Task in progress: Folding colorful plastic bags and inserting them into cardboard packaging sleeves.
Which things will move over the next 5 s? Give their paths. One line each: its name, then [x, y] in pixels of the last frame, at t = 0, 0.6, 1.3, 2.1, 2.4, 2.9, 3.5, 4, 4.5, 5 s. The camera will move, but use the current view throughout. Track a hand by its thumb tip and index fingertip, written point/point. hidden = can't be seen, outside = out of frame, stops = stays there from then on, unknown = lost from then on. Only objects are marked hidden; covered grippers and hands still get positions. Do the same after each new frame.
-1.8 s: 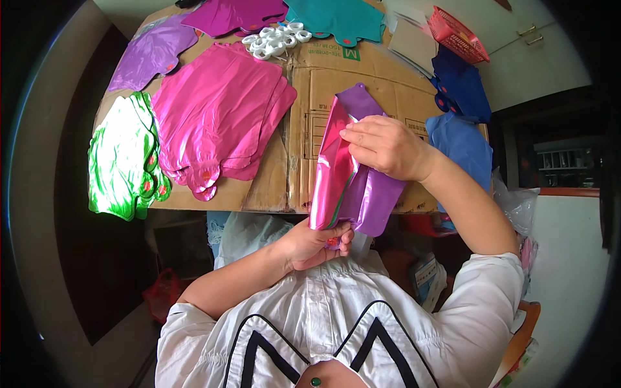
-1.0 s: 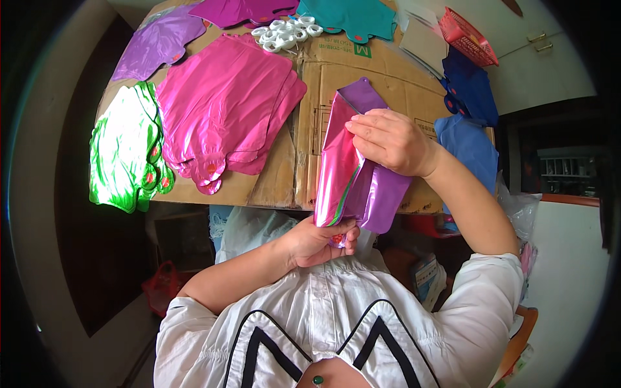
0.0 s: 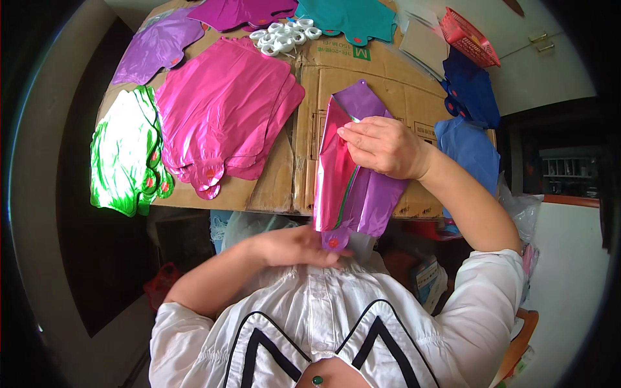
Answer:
pink and purple foil balloon bundle: [353, 167] [357, 168] [366, 174] [340, 169] [344, 163] [345, 161] [346, 162] [352, 166] stops
left hand: [337, 251]/[347, 249] [324, 184]/[348, 122] [315, 206]/[353, 128] [322, 208]/[348, 113] [321, 210]/[345, 111] [317, 214]/[352, 134] [320, 213]/[351, 140] [317, 210]/[354, 140] [323, 208]/[352, 138] [324, 213]/[351, 134]
right hand: [358, 152]/[357, 147] [363, 160]/[360, 151] [392, 211]/[388, 231] [350, 147]/[357, 144] [334, 160]/[345, 150] [337, 163]/[339, 147] [335, 225]/[352, 168] [404, 144]/[399, 152] [337, 222]/[372, 171] [374, 167]/[384, 172]

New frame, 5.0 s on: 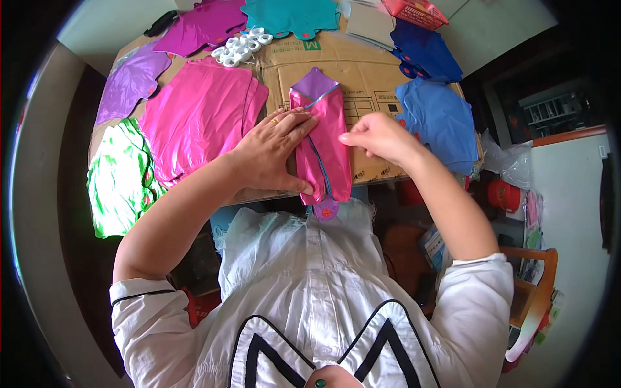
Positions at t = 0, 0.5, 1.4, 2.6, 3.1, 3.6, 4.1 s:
pink and purple foil balloon bundle: [323, 144] [326, 130] [349, 155] [346, 187] [333, 202] [344, 236] [337, 230]
left hand: [309, 191]/[315, 114] [296, 140]/[270, 91] [328, 167]/[341, 168] [295, 179]/[297, 155] [319, 198]/[324, 202] [306, 208]/[323, 217] [322, 202]/[327, 207]
right hand: [346, 140]/[357, 144] [331, 130]/[329, 128] [367, 173]/[357, 183] [373, 187]/[362, 173] [360, 192]/[361, 206] [377, 211]/[370, 211] [387, 212]/[363, 196]

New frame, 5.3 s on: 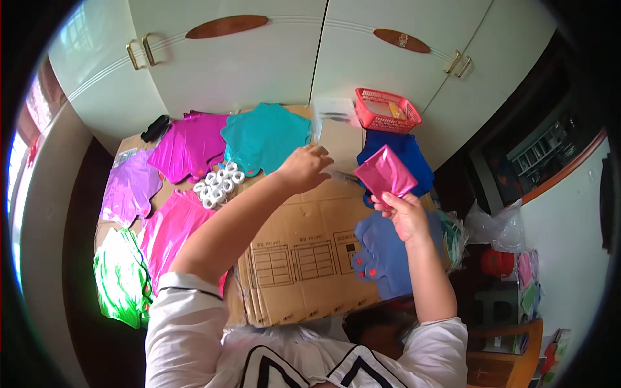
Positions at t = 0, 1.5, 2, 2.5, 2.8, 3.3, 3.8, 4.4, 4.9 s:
pink and purple foil balloon bundle: [385, 174] [303, 313] [297, 312] [284, 317] [282, 316] [288, 313] [294, 309] [291, 296] [289, 312]
cardboard backing card with blue barcode flap: [340, 145] [297, 292] [301, 295] [302, 295] [302, 294] [303, 296] [299, 301] [303, 294] [295, 306]
left hand: [327, 172]/[330, 162] [289, 332]/[297, 324] [290, 329]/[295, 325] [286, 323]/[293, 321] [278, 320]/[291, 320] [266, 313]/[289, 317] [285, 323]/[294, 321] [289, 323]/[296, 320] [280, 327]/[291, 322]
right hand: [386, 192]/[381, 189] [312, 322]/[316, 317] [306, 333]/[309, 322] [287, 334]/[265, 301] [287, 338]/[269, 298] [289, 338]/[268, 302] [294, 328]/[282, 287] [286, 340]/[268, 303] [229, 196]/[227, 188]

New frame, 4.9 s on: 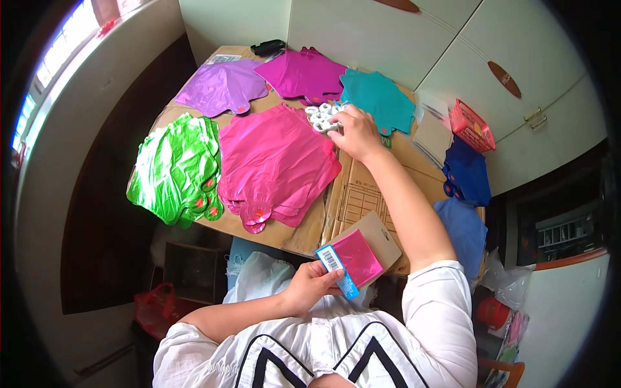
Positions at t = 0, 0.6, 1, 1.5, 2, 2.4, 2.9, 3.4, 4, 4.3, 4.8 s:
pink and purple foil balloon bundle: [355, 256] [349, 275] [343, 270] [343, 264] [342, 262] [341, 260] [333, 265] [313, 214] [332, 220] [330, 220] [302, 245]
cardboard backing card with blue barcode flap: [361, 252] [351, 257] [352, 257] [352, 252] [347, 252] [349, 251] [351, 254] [330, 201] [346, 209] [346, 209] [315, 230]
small white ribbon roll: [335, 121] [365, 262] hidden hidden hidden hidden hidden hidden hidden hidden hidden
clear plastic sleeve: hidden hidden hidden hidden hidden hidden hidden hidden [419, 108] [432, 104] [360, 242]
left hand: [341, 269]/[351, 268] [332, 281]/[345, 278] [331, 278]/[340, 277] [331, 274]/[338, 270] [329, 273]/[337, 269] [327, 269]/[334, 269] [314, 274]/[318, 270] [298, 228]/[302, 228] [318, 234]/[323, 232] [316, 232]/[320, 231] [291, 261]/[297, 264]
right hand: [333, 128]/[335, 121] [371, 259]/[367, 256] [357, 276]/[346, 275] [345, 267]/[350, 270] [351, 260]/[366, 246] [416, 211]/[414, 205] [404, 227]/[394, 203] [414, 178]/[411, 179] [414, 109]/[420, 109] [448, 93]/[447, 96] [372, 206]/[377, 208]

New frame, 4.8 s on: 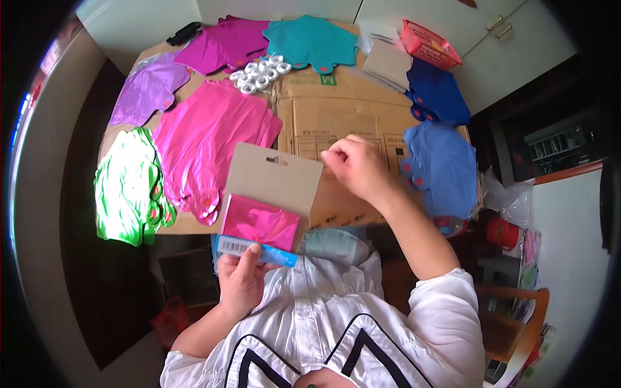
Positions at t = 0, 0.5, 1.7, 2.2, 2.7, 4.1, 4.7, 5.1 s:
pink and purple foil balloon bundle: [260, 223] [319, 237] [362, 239] [356, 269] [353, 263] [327, 243] [327, 230] [327, 226]
cardboard backing card with blue barcode flap: [269, 202] [326, 221] [356, 227] [344, 262] [345, 254] [322, 231] [325, 219] [327, 216]
clear plastic sleeve: [328, 199] [325, 212] [349, 188] [349, 201] [347, 200] [310, 182] [324, 194] [326, 207]
left hand: [253, 244]/[261, 245] [310, 259]/[315, 251] [315, 194]/[317, 186] [315, 206]/[316, 197] [315, 214]/[319, 203] [290, 245]/[304, 235] [310, 239]/[319, 237] [301, 225]/[319, 228]
right hand: [329, 155]/[336, 156] [326, 247]/[319, 240] [372, 240]/[362, 239] [368, 270]/[357, 267] [367, 263]/[356, 262] [335, 246]/[331, 238] [340, 237]/[345, 233] [341, 255]/[335, 240]

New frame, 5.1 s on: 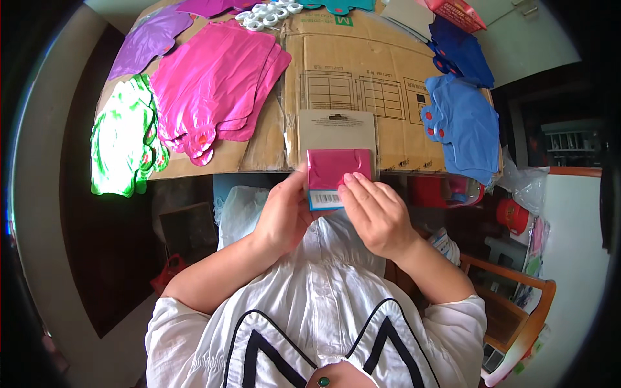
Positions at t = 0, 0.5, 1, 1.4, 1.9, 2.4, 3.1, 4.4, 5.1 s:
pink and purple foil balloon bundle: [338, 169] [337, 159] [326, 139] [326, 141] [330, 159] [321, 151] [318, 141] [307, 109] [317, 114]
cardboard backing card with blue barcode flap: [338, 158] [336, 144] [323, 131] [321, 132] [330, 149] [322, 139] [316, 132] [309, 97] [316, 105]
clear plastic sleeve: [338, 147] [335, 139] [323, 131] [321, 132] [330, 149] [322, 141] [317, 134] [310, 101] [319, 109]
left hand: [308, 167]/[328, 172] [318, 171]/[330, 168] [312, 181]/[326, 173] [311, 176]/[321, 175] [301, 190]/[311, 189] [305, 188]/[306, 183] [304, 189]/[293, 214] [329, 149]/[330, 138] [341, 152]/[343, 143]
right hand: [352, 205]/[346, 185] [355, 191]/[349, 173] [346, 177]/[335, 155] [352, 180]/[338, 159] [359, 183]/[355, 183] [355, 179]/[348, 178] [355, 171]/[345, 182] [418, 31]/[417, 15] [374, 176]/[374, 170]

